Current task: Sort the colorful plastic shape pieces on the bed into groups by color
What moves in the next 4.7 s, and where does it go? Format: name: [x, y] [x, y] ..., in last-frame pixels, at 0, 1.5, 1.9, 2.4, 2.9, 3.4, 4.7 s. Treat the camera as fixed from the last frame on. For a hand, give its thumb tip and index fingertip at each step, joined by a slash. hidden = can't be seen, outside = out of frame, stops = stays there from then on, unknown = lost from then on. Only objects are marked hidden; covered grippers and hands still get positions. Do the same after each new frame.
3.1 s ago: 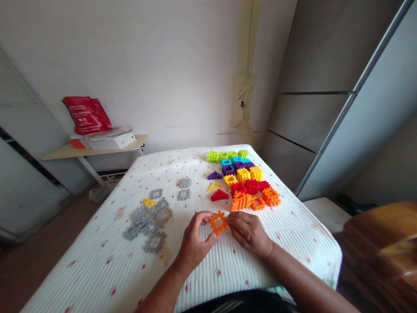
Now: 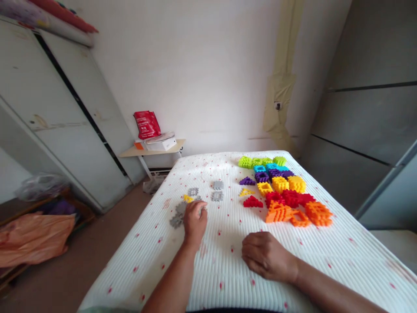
yellow triangle piece: [188, 199] [221, 192] [241, 188] [243, 192] [246, 190] stops
left hand: [202, 209]/[207, 205] [216, 193]/[214, 195] [235, 188]/[235, 189] [234, 197]/[235, 195] [236, 194]/[238, 195] [238, 196]/[240, 195] [240, 196]/[241, 194]
right hand: [245, 255]/[247, 263] [229, 252]/[235, 252] [229, 252]/[234, 253] [236, 258]/[242, 259] [241, 258]/[247, 260] [240, 257]/[246, 259] [240, 254]/[246, 262]

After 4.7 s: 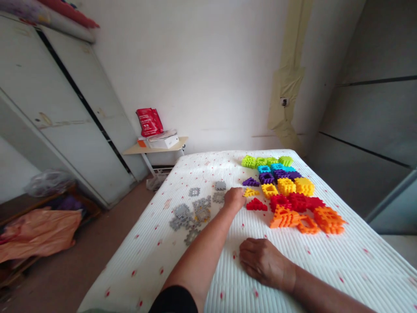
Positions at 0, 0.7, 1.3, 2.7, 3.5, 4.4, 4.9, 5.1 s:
yellow square frame piece: [204, 215] [204, 216] [203, 210] [231, 224] [232, 227] [265, 188] stops
left hand: [242, 198]/[243, 195] [198, 225]/[209, 210] [199, 208]/[201, 203] [227, 219]/[222, 224] [229, 221]/[223, 226] [218, 213]/[218, 219] stops
right hand: [242, 262]/[248, 271] [240, 261]/[245, 268] [240, 259]/[245, 268] [238, 237]/[238, 222] [237, 238]/[236, 222] [267, 189]/[272, 184] stops

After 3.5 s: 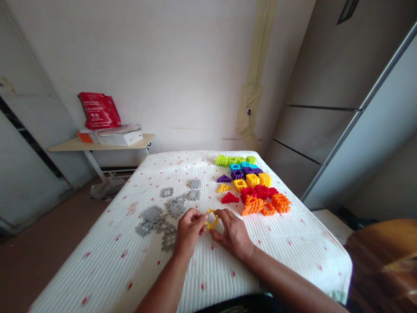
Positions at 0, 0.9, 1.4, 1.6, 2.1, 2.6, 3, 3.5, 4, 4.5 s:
yellow square frame piece: [211, 220] [237, 182] stops
gray square lattice piece: [176, 208] [176, 208] [176, 208] [176, 208] [176, 208] [176, 208] [176, 208] [176, 208] [175, 208] [192, 197]
left hand: [208, 214]/[202, 221] [197, 209]/[197, 215] [197, 209]/[197, 215] [197, 209]/[197, 215] [145, 207]/[146, 210] [132, 208]/[134, 209] [133, 209]/[135, 211] [135, 210]/[136, 212] [141, 210]/[142, 211] [140, 210]/[142, 211]
right hand: [215, 230]/[213, 216] [239, 184]/[242, 179] [239, 185]/[242, 180] [238, 185]/[242, 180] [207, 186]/[206, 182] [198, 196]/[195, 192] [197, 201]/[195, 194] [200, 203]/[199, 199] [174, 221]/[179, 209] [189, 203]/[195, 195]

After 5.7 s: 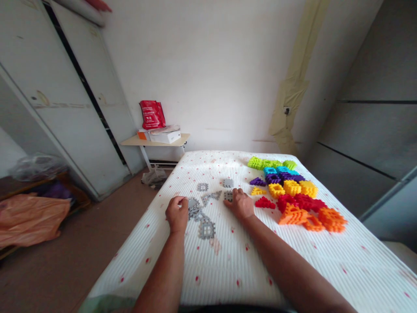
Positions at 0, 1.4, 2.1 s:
left hand: [185, 199]/[185, 200] [191, 200]/[188, 199] [198, 206]/[198, 204]
right hand: [227, 200]/[234, 195] [218, 203]/[218, 203] [215, 210]/[211, 197]

